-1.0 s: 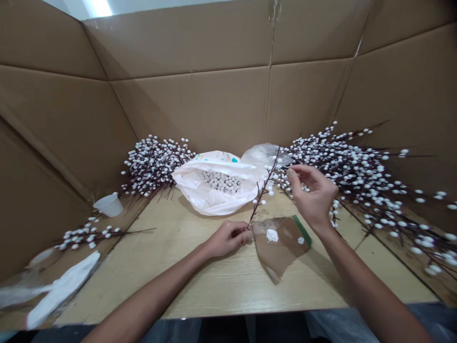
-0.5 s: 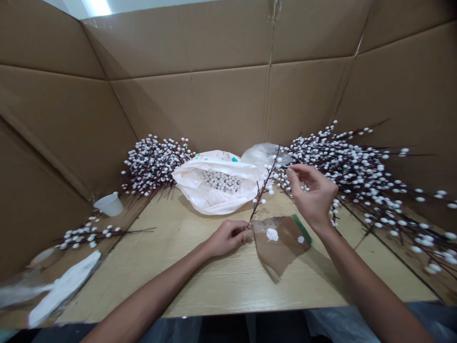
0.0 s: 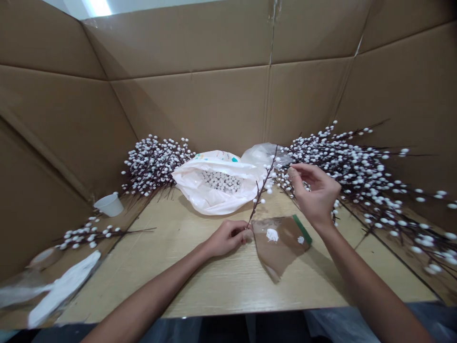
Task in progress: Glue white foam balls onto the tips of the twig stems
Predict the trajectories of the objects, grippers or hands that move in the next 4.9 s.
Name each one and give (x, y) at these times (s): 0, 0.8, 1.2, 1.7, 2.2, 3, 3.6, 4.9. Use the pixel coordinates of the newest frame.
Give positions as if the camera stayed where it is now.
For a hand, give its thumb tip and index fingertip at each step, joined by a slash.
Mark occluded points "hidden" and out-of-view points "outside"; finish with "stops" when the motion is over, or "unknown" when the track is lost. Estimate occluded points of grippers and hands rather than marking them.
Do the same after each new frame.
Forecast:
brown twig stem with white foam balls: (263, 187) (270, 181) stops
right hand: (291, 173)/(291, 167) (309, 130)/(304, 128) (306, 135)/(301, 136) (304, 136)/(298, 136) (307, 137)/(297, 138) (309, 134)/(302, 131) (316, 138)/(307, 136) (315, 143)/(305, 141)

